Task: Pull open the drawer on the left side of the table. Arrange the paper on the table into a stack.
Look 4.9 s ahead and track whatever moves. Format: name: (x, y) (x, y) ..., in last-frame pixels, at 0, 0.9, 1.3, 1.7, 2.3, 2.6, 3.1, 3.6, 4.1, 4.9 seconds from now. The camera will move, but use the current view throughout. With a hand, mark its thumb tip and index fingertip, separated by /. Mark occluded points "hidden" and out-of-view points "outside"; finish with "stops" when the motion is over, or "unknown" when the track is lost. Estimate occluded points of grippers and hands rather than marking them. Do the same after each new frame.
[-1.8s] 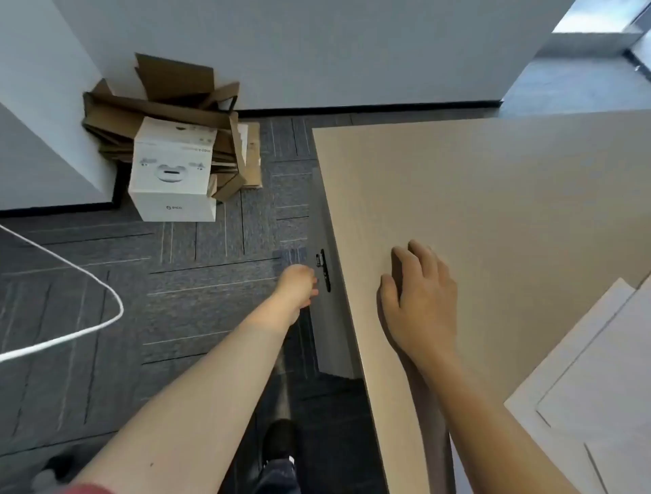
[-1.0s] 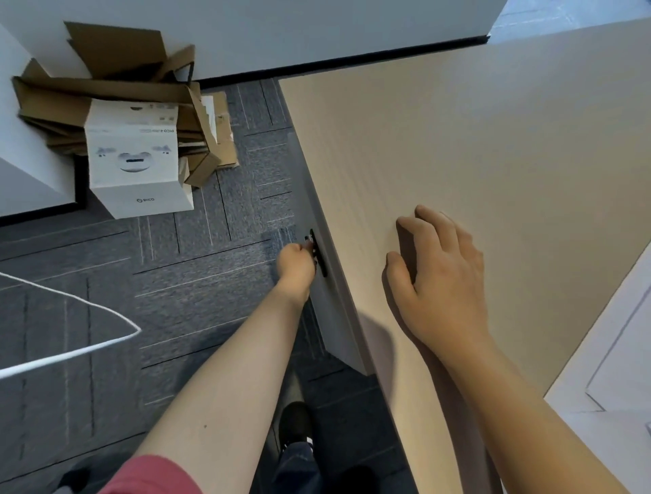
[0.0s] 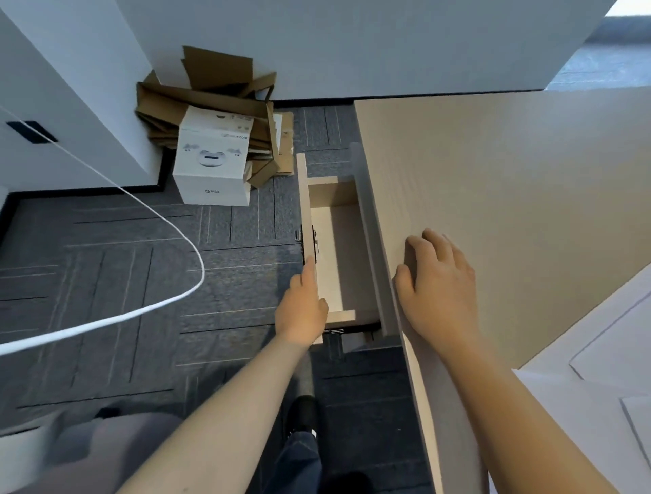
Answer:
light wooden drawer: (336, 253) (293, 259) (293, 259) (293, 259) hidden hidden hidden hidden hidden hidden
stack of white paper sheets: (605, 392) (605, 392) (605, 392) outside outside outside (633, 465) (594, 452) outside outside
left hand: (318, 296)/(304, 252) (337, 241)/(339, 234) (643, 341)/(616, 328) outside outside outside outside (645, 381)/outside outside outside
right hand: (403, 264)/(409, 235) (489, 268)/(486, 244) outside outside outside outside outside outside outside outside

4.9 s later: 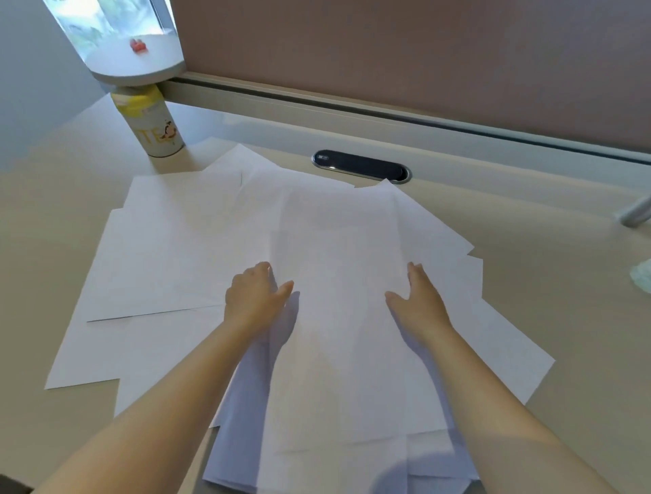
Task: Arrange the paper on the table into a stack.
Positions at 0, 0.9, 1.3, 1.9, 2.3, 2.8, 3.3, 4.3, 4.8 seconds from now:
stack of white paper sheets: (341, 321) (347, 321) (354, 323) (369, 337) (386, 345) (421, 342) (397, 342) (383, 323) (271, 272)
left hand: (289, 279)/(269, 273) (288, 303)/(292, 307) (295, 295)/(291, 313) (309, 307)/(306, 310) (334, 299)/(328, 308) (346, 305)/(325, 281) (303, 286)/(288, 285) (328, 295)/(326, 292) (204, 254)/(205, 252)
right hand: (389, 288)/(412, 261) (399, 294)/(390, 290) (403, 293)/(410, 282) (445, 309)/(478, 302) (432, 326)/(434, 320) (515, 332)/(509, 310) (470, 320)/(461, 321) (435, 301)/(436, 284) (327, 258)/(328, 255)

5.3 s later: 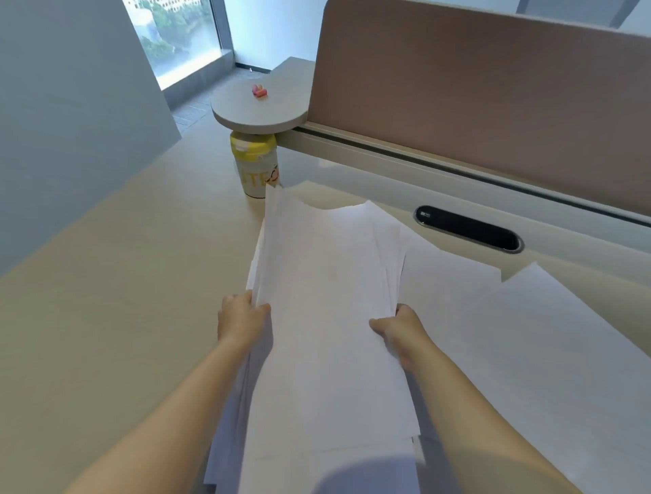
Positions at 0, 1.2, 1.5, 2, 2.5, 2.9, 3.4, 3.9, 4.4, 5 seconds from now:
stack of white paper sheets: (325, 341) (425, 349) (417, 339) (390, 341) (367, 341) (378, 353) (372, 366) (411, 374) (425, 390) (420, 399)
left hand: (263, 302)/(263, 308) (372, 300)/(368, 307) (360, 299)/(352, 309) (321, 310)/(316, 303) (311, 302)/(306, 296) (321, 318)/(315, 305) (310, 328)/(304, 318) (350, 330)/(343, 323) (355, 335)/(337, 326) (350, 368)/(352, 347)
right hand: (372, 326)/(375, 314) (522, 368)/(526, 347) (510, 351)/(516, 341) (491, 363)/(474, 352) (456, 326)/(443, 321) (492, 373)/(516, 368) (505, 383)/(508, 371) (488, 325)/(500, 342) (488, 386)/(495, 375) (517, 387)/(522, 374)

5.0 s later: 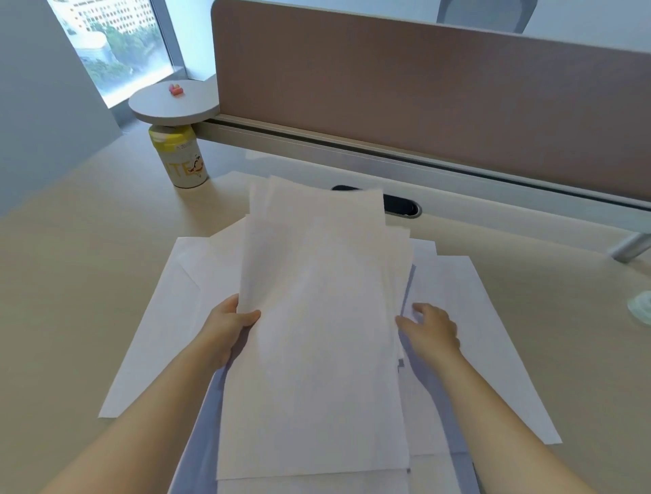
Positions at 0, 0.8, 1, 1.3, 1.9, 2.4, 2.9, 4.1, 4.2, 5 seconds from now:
stack of white paper sheets: (320, 336) (331, 361) (372, 355) (394, 356) (387, 348) (381, 349) (381, 354) (332, 354) (332, 353) (289, 307)
left hand: (256, 315)/(262, 300) (265, 339)/(266, 324) (302, 332)/(301, 323) (329, 336)/(304, 317) (336, 333)/(333, 333) (321, 333)/(315, 324) (304, 324)/(268, 309) (250, 335)/(240, 344) (230, 349)/(231, 354) (223, 296)/(225, 281)
right hand: (397, 315)/(410, 309) (410, 316)/(399, 332) (422, 332)/(415, 321) (461, 334)/(461, 332) (438, 333)/(441, 343) (438, 334)/(455, 338) (441, 341)/(437, 330) (387, 340)/(383, 334) (391, 340)/(386, 326) (388, 303)/(403, 293)

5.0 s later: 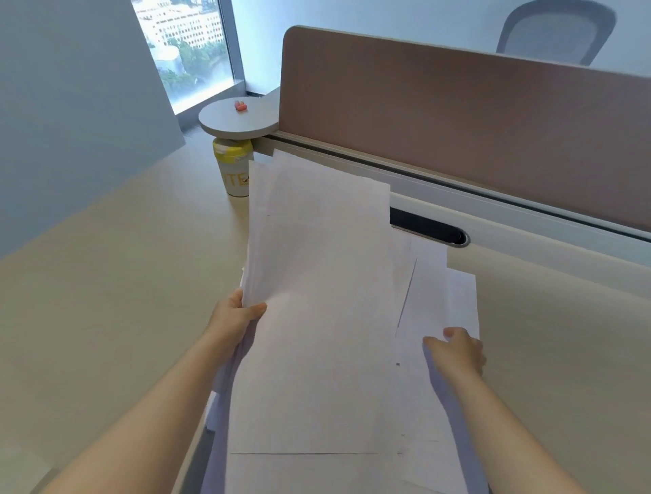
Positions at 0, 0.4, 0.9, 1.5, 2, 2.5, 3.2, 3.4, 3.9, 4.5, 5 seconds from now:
stack of white paper sheets: (325, 326) (334, 299) (328, 291) (305, 285) (289, 300) (311, 340) (233, 322) (244, 349) (286, 354) (324, 347) (351, 336)
left hand: (264, 307)/(267, 292) (286, 265)/(288, 263) (293, 257)/(282, 256) (269, 247)/(274, 244) (239, 280)/(243, 280) (252, 314)/(253, 306) (161, 307)/(165, 299) (168, 339)/(170, 329) (221, 332)/(216, 330) (263, 326)/(259, 309) (299, 309)/(300, 298)
right hand: (428, 335)/(444, 326) (408, 321)/(395, 326) (380, 296)/(381, 294) (341, 280)/(350, 286) (341, 277)/(338, 271) (360, 307)/(390, 298) (319, 309)/(336, 307) (326, 326)/(349, 307) (358, 323)/(380, 314) (397, 337)/(415, 327) (421, 326)/(445, 318)

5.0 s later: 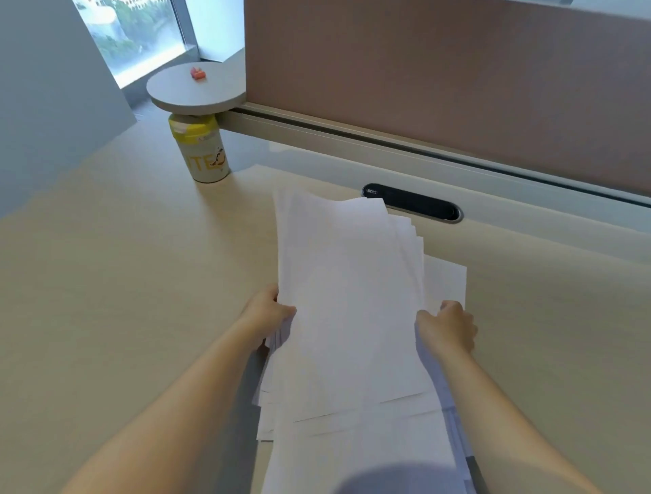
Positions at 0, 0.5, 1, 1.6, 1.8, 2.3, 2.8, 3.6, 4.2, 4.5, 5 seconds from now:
stack of white paper sheets: (351, 331) (370, 327) (335, 287) (279, 63) (263, 69) (294, 176) (284, 198) (294, 191) (302, 183) (305, 192) (310, 188)
left hand: (291, 308)/(291, 295) (318, 301)/(317, 286) (265, 286)/(266, 256) (184, 180)/(183, 139) (192, 172)/(175, 134) (227, 187)/(213, 155) (207, 183)/(199, 148) (209, 144)/(210, 113) (199, 35)/(209, 65) (194, 71)/(213, 64) (249, 170)/(245, 140)
right hand: (424, 313)/(446, 301) (431, 307)/(431, 297) (405, 297)/(406, 293) (385, 158)/(393, 159) (380, 149)/(388, 137) (375, 181)/(389, 155) (365, 182)/(374, 152) (348, 151)/(359, 120) (365, 119)/(408, 89) (407, 80)/(408, 100) (361, 178)/(376, 154)

